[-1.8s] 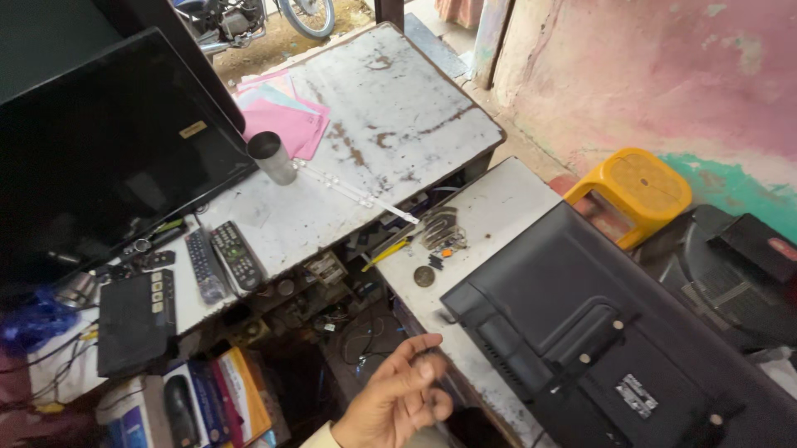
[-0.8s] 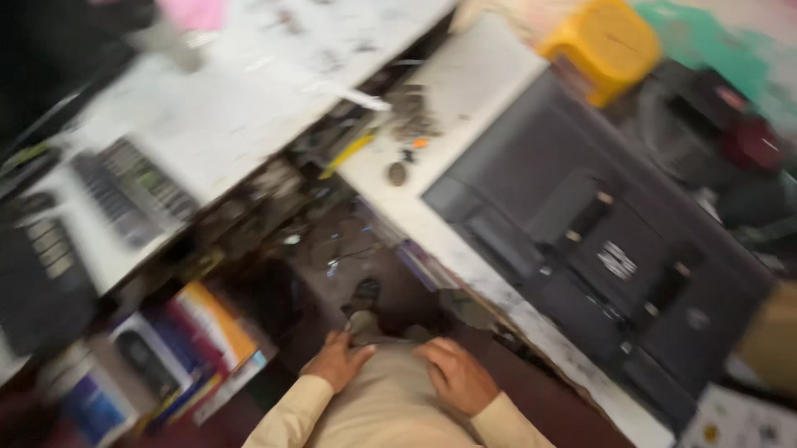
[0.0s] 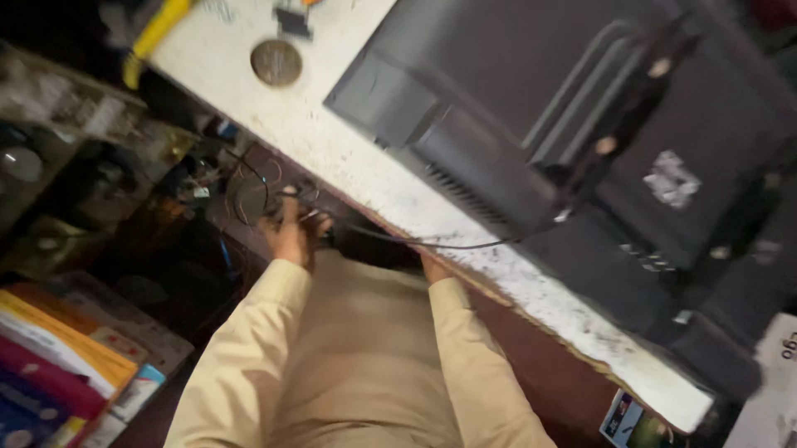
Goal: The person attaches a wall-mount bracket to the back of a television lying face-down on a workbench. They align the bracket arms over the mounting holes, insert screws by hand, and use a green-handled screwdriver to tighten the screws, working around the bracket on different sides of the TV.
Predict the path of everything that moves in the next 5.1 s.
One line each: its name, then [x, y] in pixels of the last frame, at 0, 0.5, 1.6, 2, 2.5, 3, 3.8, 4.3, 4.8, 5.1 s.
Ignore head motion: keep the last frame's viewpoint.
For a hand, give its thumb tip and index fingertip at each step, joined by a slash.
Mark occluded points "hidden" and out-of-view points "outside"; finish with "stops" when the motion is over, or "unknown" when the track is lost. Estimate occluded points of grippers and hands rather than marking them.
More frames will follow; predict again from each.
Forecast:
green-handled screwdriver with yellow collar: hidden hidden [502, 350] [551, 384] outside outside outside [555, 243] [747, 267] [749, 288]
left hand: [289, 190]/[281, 198] [390, 231]/[410, 235] [403, 196]/[428, 197] [419, 189]/[431, 187] [429, 357]/[425, 351] [592, 278]/[646, 215] [622, 242]/[627, 220] [551, 209]/[569, 217] [602, 229]/[676, 210] [586, 253]/[674, 234]
right hand: [414, 225]/[435, 201] [428, 260]/[430, 251] [524, 378]/[539, 371] [586, 381]/[571, 360] outside outside outside [566, 288]/[559, 271] [749, 305]/[787, 274] [783, 320]/outside

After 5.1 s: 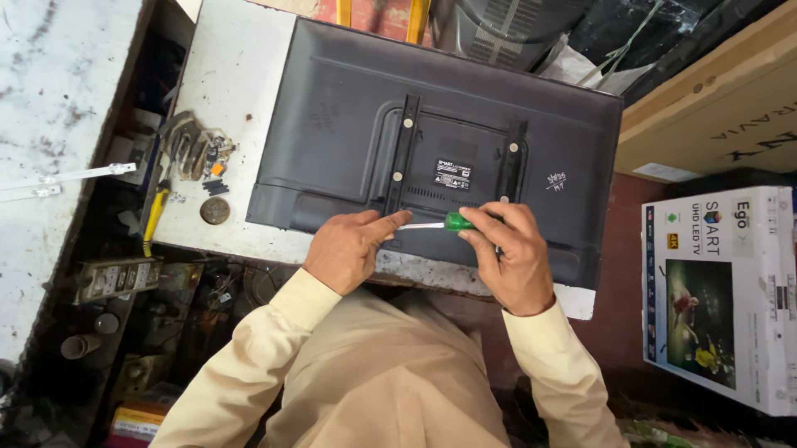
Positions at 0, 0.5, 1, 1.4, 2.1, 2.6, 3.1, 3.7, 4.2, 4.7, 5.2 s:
green-handled screwdriver with yellow collar: [446, 224] [432, 252] [402, 296] [409, 314] [422, 310] [433, 295] [490, 214] [472, 203] [468, 195] [466, 203] [464, 196]
left hand: [377, 239]/[408, 212] [365, 255]/[397, 231] [385, 305]/[384, 292] [390, 321]/[388, 307] [407, 309]/[403, 296] [413, 298]/[421, 275] [423, 229]/[457, 193] [423, 232]/[458, 203] [460, 205]/[475, 196] [461, 205]/[469, 199] [463, 209]/[456, 201]
right hand: [462, 233]/[463, 210] [449, 263]/[446, 246] [423, 302]/[413, 283] [421, 323]/[418, 314] [431, 315]/[428, 311] [448, 297]/[450, 278] [507, 210]/[514, 190] [480, 198]/[486, 182] [476, 201]/[470, 173] [465, 194]/[464, 163] [468, 199]/[458, 168]

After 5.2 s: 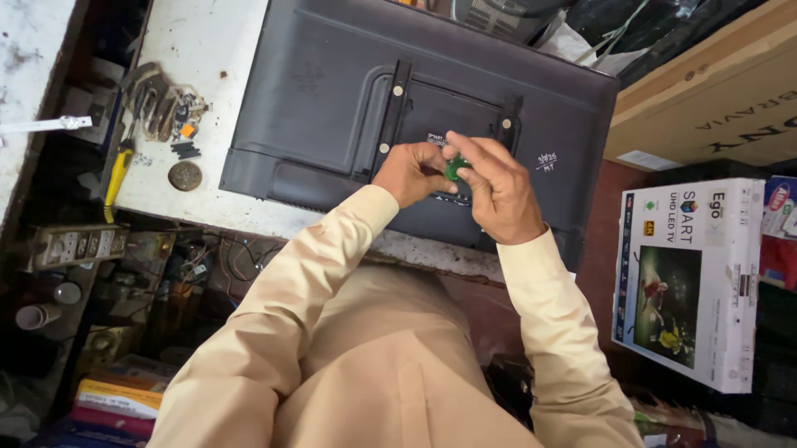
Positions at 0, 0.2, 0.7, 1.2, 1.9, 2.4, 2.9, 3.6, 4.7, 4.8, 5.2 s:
green-handled screwdriver with yellow collar: [455, 169] [457, 166] [458, 166] [454, 162] [458, 172] [461, 169] [514, 136] [383, 157] [374, 164] [375, 161] [369, 160]
left hand: [452, 185]/[445, 176] [449, 183]/[455, 171] [446, 179]/[440, 176] [444, 185]/[438, 174] [441, 186]/[442, 174] [443, 187]/[443, 176] [455, 191]/[449, 182] [329, 259]/[337, 251] [377, 177]/[375, 165] [378, 173]/[375, 166] [378, 173]/[369, 170]
right hand: [459, 170]/[451, 137] [459, 168]/[456, 133] [439, 177]/[470, 121] [445, 168]/[449, 154] [443, 172]/[451, 161] [448, 172]/[455, 155] [500, 140]/[510, 124] [381, 157]/[385, 143] [368, 167]/[370, 141] [367, 165]/[366, 141] [363, 167]/[349, 139]

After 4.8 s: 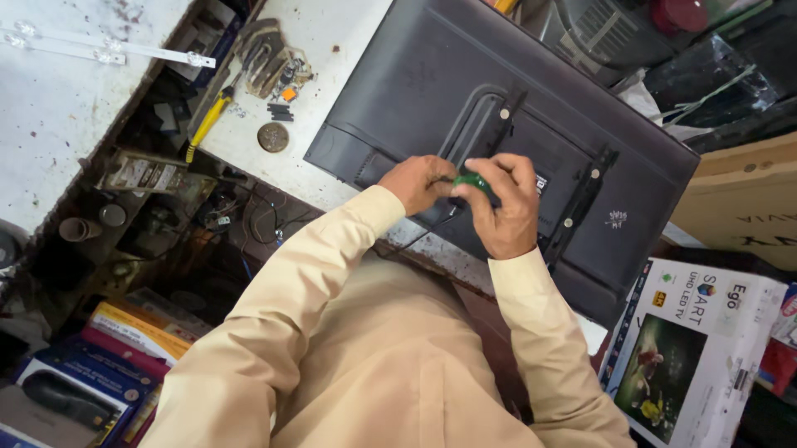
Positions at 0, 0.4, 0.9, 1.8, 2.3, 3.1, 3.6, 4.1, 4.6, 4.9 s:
green-handled screwdriver with yellow collar: [463, 180] [459, 179] [464, 184] [467, 183] [465, 178] [474, 181] [518, 186] [506, 229] [479, 236] [456, 228]
left hand: [456, 191]/[454, 183] [454, 190]/[446, 184] [423, 173]/[436, 167] [453, 191]/[458, 183] [444, 187]/[439, 172] [405, 224]/[410, 217] [424, 202]/[435, 199] [390, 236]/[397, 232] [441, 285]/[449, 265] [430, 281]/[436, 262]
right hand: [461, 185]/[472, 163] [461, 187]/[462, 159] [473, 186]/[474, 156] [467, 180]/[477, 153] [449, 181]/[455, 168] [454, 182]/[464, 163] [488, 190]/[508, 168] [488, 225]/[498, 214] [463, 234]/[463, 227] [447, 226]/[448, 221]

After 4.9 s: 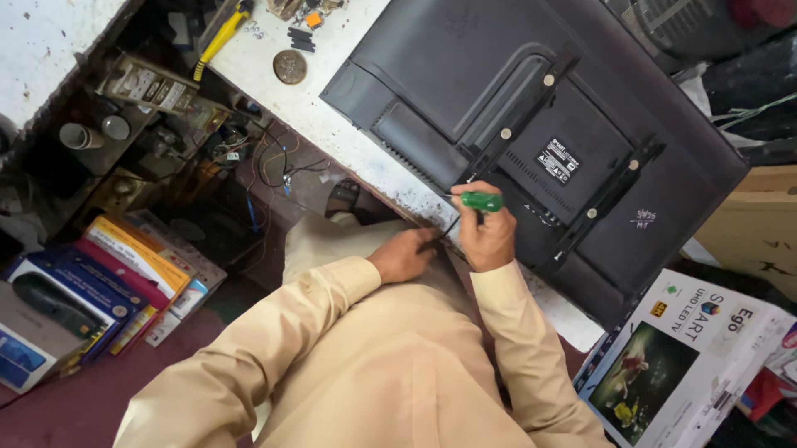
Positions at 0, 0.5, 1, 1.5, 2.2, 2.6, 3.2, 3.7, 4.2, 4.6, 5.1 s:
left hand: [432, 251]/[442, 232] [434, 217]/[441, 194] [478, 222]/[483, 212] [490, 229]/[478, 210] [476, 215]/[472, 205] [456, 220]/[472, 184] [459, 210]/[457, 185] [425, 210]/[433, 208] [426, 205]/[441, 201] [432, 198]/[443, 197] [439, 207]/[448, 203]
right hand: [461, 195]/[463, 190] [463, 199]/[463, 195] [451, 207]/[458, 193] [457, 203]/[466, 196] [462, 214]/[482, 187] [458, 219]/[450, 203] [463, 212]/[466, 185] [467, 207]/[468, 181] [464, 214]/[468, 181] stops

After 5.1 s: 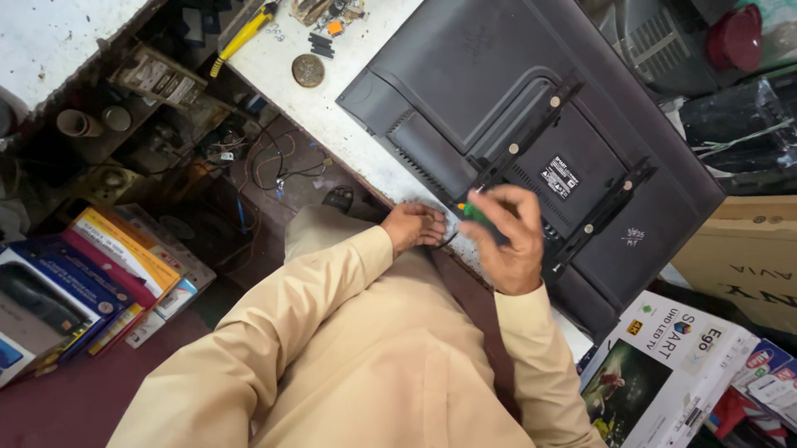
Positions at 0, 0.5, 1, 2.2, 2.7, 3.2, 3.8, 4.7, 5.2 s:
green-handled screwdriver with yellow collar: [471, 210] [478, 210] [502, 230] [369, 71] [344, 74] stops
left hand: [440, 217]/[448, 214] [438, 213]/[447, 211] [445, 209]/[451, 211] [350, 136]/[356, 96] [354, 130]/[356, 99] [353, 83]/[358, 83] [346, 86]/[345, 77] stops
right hand: [474, 223]/[480, 191] [498, 221]/[499, 186] [530, 245]/[543, 214] [375, 76]/[380, 54] [343, 85]/[350, 59] [348, 83]/[329, 46] [346, 87]/[340, 45] [340, 76]/[326, 35] [341, 77]/[324, 43]

